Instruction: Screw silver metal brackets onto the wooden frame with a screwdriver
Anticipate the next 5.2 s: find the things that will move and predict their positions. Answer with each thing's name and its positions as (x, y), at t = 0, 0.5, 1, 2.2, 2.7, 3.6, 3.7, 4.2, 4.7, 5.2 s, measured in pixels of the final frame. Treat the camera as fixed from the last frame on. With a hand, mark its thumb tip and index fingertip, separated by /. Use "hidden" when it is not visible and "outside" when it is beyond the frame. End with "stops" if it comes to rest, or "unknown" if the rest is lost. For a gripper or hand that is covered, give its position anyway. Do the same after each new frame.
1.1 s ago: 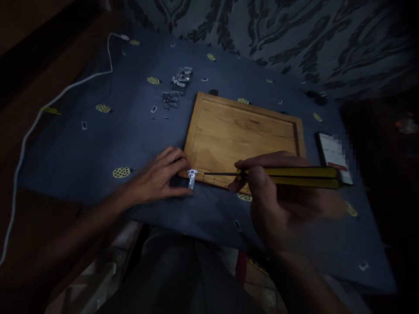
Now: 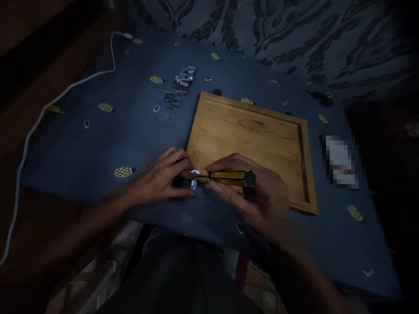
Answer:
yellow and black screwdriver: (226, 178) (223, 172) (245, 173) (235, 173) (227, 176) (230, 172) (228, 172) (226, 173) (237, 167) (230, 166)
right hand: (206, 180)/(205, 175) (208, 170)/(212, 178) (224, 169)/(224, 172) (212, 173)/(215, 174) (205, 176)/(207, 175) (208, 174)/(209, 176) (206, 174)/(207, 178) (206, 177)/(204, 175) (217, 168)/(217, 170) (211, 169)/(211, 176)

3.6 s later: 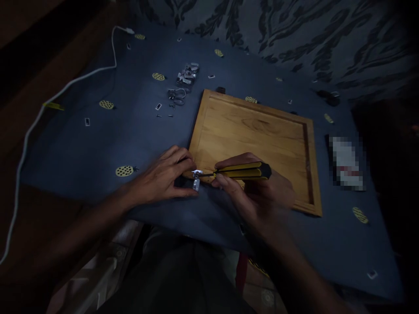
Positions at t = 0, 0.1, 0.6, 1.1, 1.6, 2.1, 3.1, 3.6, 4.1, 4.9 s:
yellow and black screwdriver: (236, 173) (233, 173) (231, 174) (243, 168) (235, 166) (230, 165) (233, 172) (230, 165) (232, 165) (235, 166)
right hand: (212, 175)/(213, 177) (210, 174)/(211, 179) (210, 178)/(208, 176) (222, 168)/(221, 170) (215, 170)/(215, 176) (210, 165)/(211, 170) (208, 172)/(213, 168) (219, 168)/(213, 153) unknown

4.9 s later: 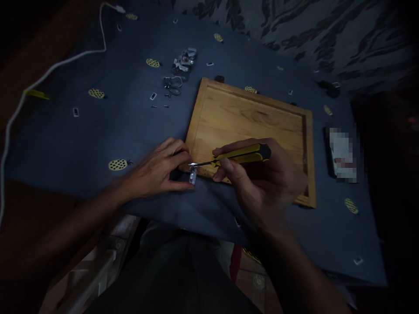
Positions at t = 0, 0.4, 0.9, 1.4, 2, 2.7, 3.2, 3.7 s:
yellow and black screwdriver: (232, 158) (229, 157) (228, 162) (248, 159) (233, 159) (227, 159) (224, 159) hidden
right hand: (214, 158)/(217, 156) (215, 163)/(211, 147) (207, 163)/(216, 163) (231, 160)/(233, 157) (217, 159)/(222, 160) (207, 164)/(208, 166) (200, 159)/(215, 165) unknown

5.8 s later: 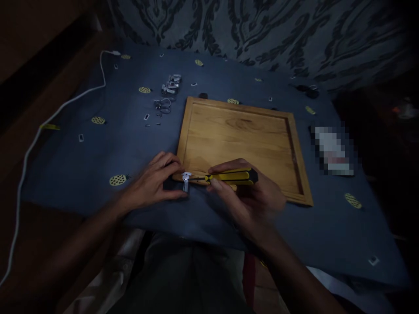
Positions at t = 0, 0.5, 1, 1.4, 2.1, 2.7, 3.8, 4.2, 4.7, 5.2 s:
yellow and black screwdriver: (225, 178) (217, 174) (254, 170) (246, 185) (232, 178) (214, 170) (293, 176) (287, 157) (280, 161) (264, 163)
left hand: (189, 194)/(185, 174) (190, 194)/(185, 176) (187, 193)/(184, 174) (188, 194)/(186, 171) (185, 192)/(185, 171) (187, 193)/(187, 174) (177, 171)/(175, 160) (157, 150)/(154, 148) (159, 152)/(157, 152) (149, 116)/(143, 111)
right hand: (207, 175)/(210, 175) (199, 173)/(202, 172) (240, 165)/(242, 166) (230, 181)/(233, 181) (218, 175)/(219, 172) (200, 168)/(204, 171) (310, 166)/(292, 167) (293, 155)/(278, 151) (275, 165)/(277, 158) (268, 166)/(260, 162)

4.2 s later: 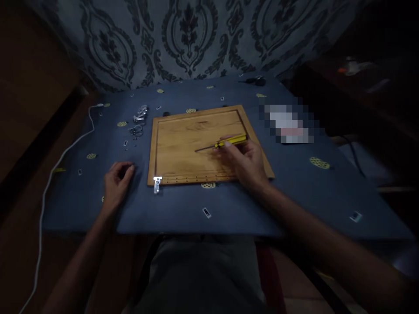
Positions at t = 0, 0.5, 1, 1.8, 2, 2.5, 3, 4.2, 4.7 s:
yellow and black screwdriver: (222, 144) (218, 150) (216, 154) (215, 156) stops
left hand: (134, 166)/(134, 165) (136, 168)/(137, 168) (127, 143)/(123, 141) (136, 134)/(134, 128) (136, 134)/(135, 129) (129, 134)/(128, 133) (129, 138)/(131, 140) (126, 143)/(128, 145) (123, 146)/(126, 148)
right hand: (221, 142)/(220, 141) (219, 152)/(216, 147) (221, 155)/(216, 154) (217, 158)/(216, 157) (217, 158)/(216, 157) (218, 158)/(219, 157) (218, 158)/(219, 157) (218, 159)/(219, 157) (135, 146)/(139, 146)

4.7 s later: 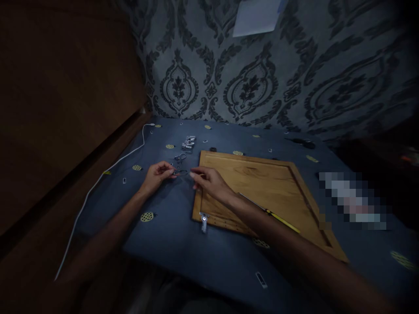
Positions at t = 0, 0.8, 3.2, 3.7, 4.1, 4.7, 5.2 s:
silver metal bracket: (184, 173) (182, 169) hidden hidden hidden (219, 189) (224, 207)
left hand: (177, 169)/(173, 171) (167, 167)/(170, 166) (172, 156)/(178, 155) (169, 158)/(178, 157) (179, 154)/(181, 156) (219, 186)/(217, 183) (231, 201)/(222, 195)
right hand: (187, 173)/(186, 172) (180, 166)/(180, 164) unknown

